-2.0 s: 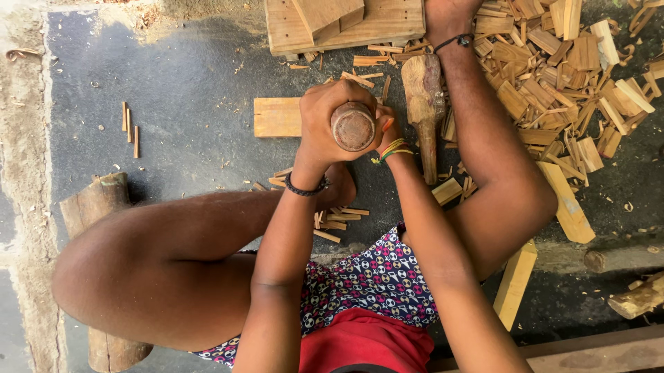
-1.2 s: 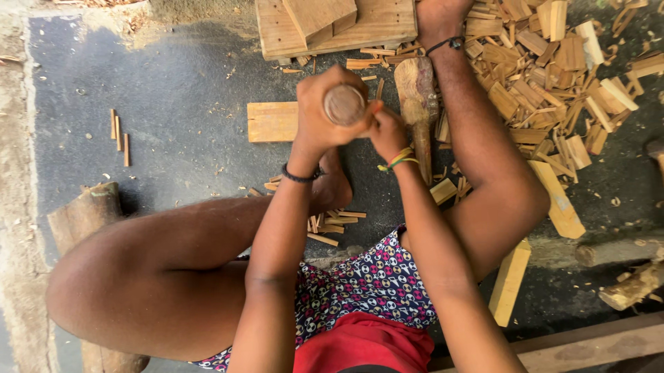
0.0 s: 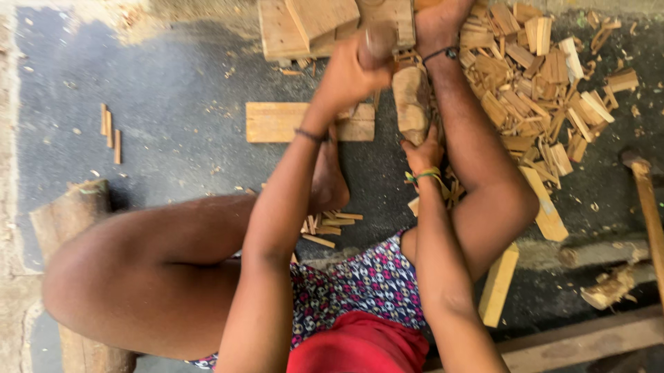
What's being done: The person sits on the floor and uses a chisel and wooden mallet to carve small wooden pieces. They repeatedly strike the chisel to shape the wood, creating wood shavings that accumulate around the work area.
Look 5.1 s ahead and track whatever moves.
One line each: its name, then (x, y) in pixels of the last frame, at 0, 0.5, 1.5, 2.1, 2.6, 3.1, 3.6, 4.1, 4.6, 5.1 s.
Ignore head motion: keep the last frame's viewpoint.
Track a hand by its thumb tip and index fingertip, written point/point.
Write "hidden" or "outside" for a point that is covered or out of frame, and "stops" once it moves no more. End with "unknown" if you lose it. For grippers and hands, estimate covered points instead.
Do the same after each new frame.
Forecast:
chisel with round wooden handle: (372, 56) (359, 44) (376, 80) (371, 92) (376, 92) (370, 84) (388, 90) (372, 65) (383, 100) (361, 89)
wooden mallet: (414, 112) (541, 106) (435, 110) (409, 121) (566, 97) (566, 111) (533, 115) (593, 132) (500, 104) (562, 104)
left hand: (396, 77)/(391, 60) (390, 60)/(376, 46) (406, 92)/(399, 60) (400, 110)/(397, 84) (394, 108)/(387, 83) (395, 95)/(381, 81) (399, 102)/(396, 81) (397, 78)/(380, 56) (394, 114)/(390, 86) (384, 101)/(371, 89)
right hand: (403, 139)/(430, 117) (482, 151)/(533, 135) (471, 131)/(532, 66) (442, 128)/(496, 61) (516, 136)/(605, 94) (498, 144)/(569, 115) (480, 146)/(557, 111) (542, 116)/(624, 84) (484, 128)/(558, 71) (504, 138)/(577, 95)

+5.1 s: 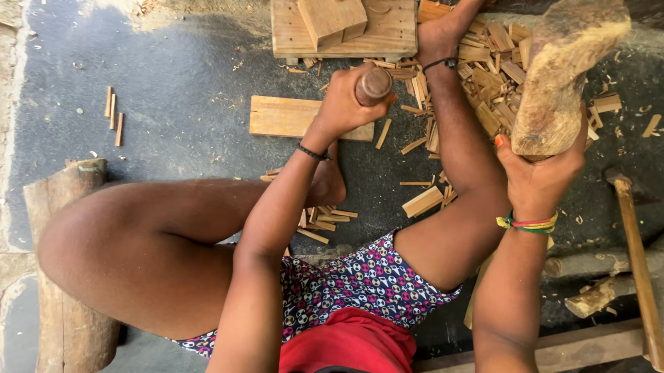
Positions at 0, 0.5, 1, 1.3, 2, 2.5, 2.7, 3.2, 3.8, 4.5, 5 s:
chisel with round wooden handle: (371, 88) (383, 97) (378, 80) (390, 92) (373, 66) (373, 94) (372, 85) (381, 84) (384, 78) (378, 86) (362, 90)
wooden mallet: (557, 91) (547, 88) (557, 79) (600, 119) (542, 67) (448, 100) (501, 84) (504, 90) (581, 98) (455, 71) (449, 77)
left hand: (393, 100)/(381, 88) (399, 118)/(395, 101) (396, 96)/(393, 79) (407, 105)/(403, 83) (394, 86)/(386, 63) (390, 110)/(383, 87) (395, 100)/(381, 80) (399, 99)/(386, 79) (399, 94)/(389, 74) (388, 105)/(382, 77) (377, 105)/(371, 87)
right hand: (500, 141)/(565, 104) (486, 137)/(543, 106) (487, 133)/(551, 102) (533, 128)/(613, 97) (477, 117)/(552, 66) (444, 141)/(488, 90) (471, 137)/(519, 97) (468, 141)/(517, 103) (507, 141)/(583, 110) (442, 118)/(511, 53) (448, 127)/(507, 68)

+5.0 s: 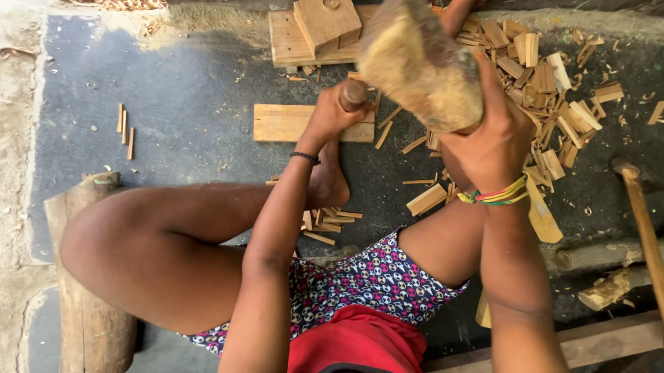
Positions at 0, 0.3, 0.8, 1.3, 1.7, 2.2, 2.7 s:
chisel with round wooden handle: (352, 95) (346, 96) (371, 78) (354, 81) (222, 65) (210, 62) (233, 64)
wooden mallet: (427, 75) (459, 96) (484, 138) (413, 180) (399, 188) stops
left hand: (366, 108)/(359, 92) (362, 105)/(355, 90) (395, 94)/(382, 83) (388, 85)/(366, 81) (253, 49)/(241, 54) (235, 43)/(222, 47) (258, 48)/(249, 56)
right hand: (429, 120)/(476, 61) (458, 142)/(505, 88) (454, 179)/(493, 149) (420, 199)/(434, 169) (410, 184)/(408, 160) (360, 135)/(347, 99) (360, 124)/(357, 107)

